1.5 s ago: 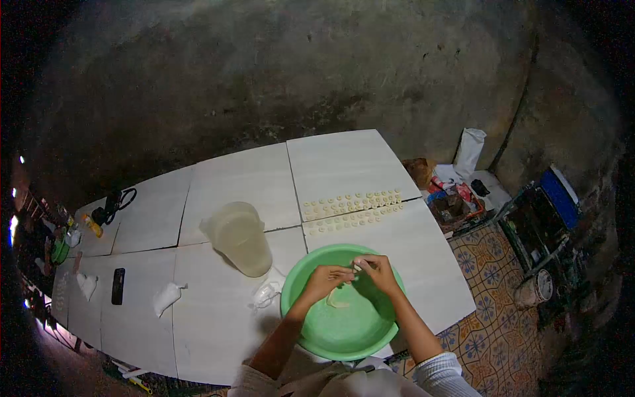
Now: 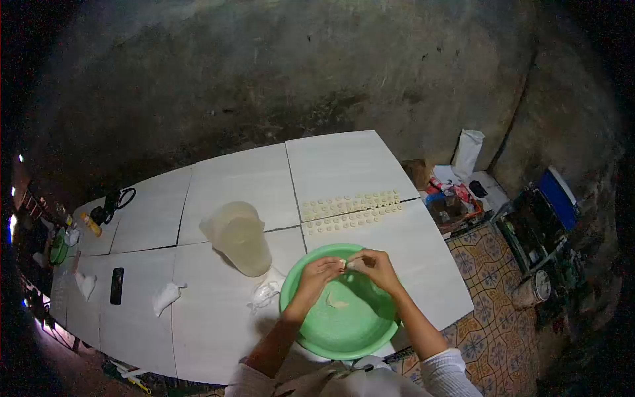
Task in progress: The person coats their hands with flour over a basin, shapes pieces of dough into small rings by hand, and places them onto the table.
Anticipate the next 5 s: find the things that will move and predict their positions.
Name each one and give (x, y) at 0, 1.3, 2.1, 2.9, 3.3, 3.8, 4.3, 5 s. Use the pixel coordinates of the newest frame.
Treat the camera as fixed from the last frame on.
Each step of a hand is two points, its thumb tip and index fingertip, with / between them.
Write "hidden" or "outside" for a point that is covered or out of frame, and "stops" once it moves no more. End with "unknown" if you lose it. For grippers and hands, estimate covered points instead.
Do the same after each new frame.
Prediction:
left hand: (339, 263)/(342, 258) (343, 263)/(363, 258) (342, 275)/(380, 272) (335, 275)/(370, 265) unknown
right hand: (353, 261)/(349, 257) (343, 299)/(340, 289) (321, 293)/(322, 259) (321, 309)/(324, 278) (326, 309)/(325, 278) (313, 325)/(307, 292) (331, 322)/(331, 289) (322, 332)/(327, 291)

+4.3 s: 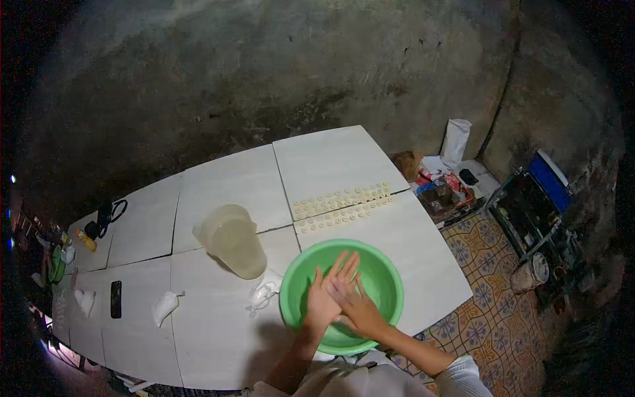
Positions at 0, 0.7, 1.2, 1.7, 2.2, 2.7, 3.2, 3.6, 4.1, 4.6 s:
left hand: (315, 262)/(346, 250) (318, 259)/(349, 247) (307, 258)/(349, 250) (317, 261)/(361, 252) (337, 264)/(354, 259) (321, 268)/(356, 255) (329, 262)/(369, 251) (322, 264)/(360, 252) (325, 260)/(354, 249) (335, 268)/(359, 260)
right hand: (330, 318)/(328, 284) (323, 329)/(324, 287) (335, 317)/(337, 278) (318, 319)/(316, 279) (354, 271)/(347, 250) (315, 294)/(310, 262) (305, 316)/(291, 285) (305, 317)/(292, 288) (321, 317)/(310, 284) (328, 308)/(322, 274)

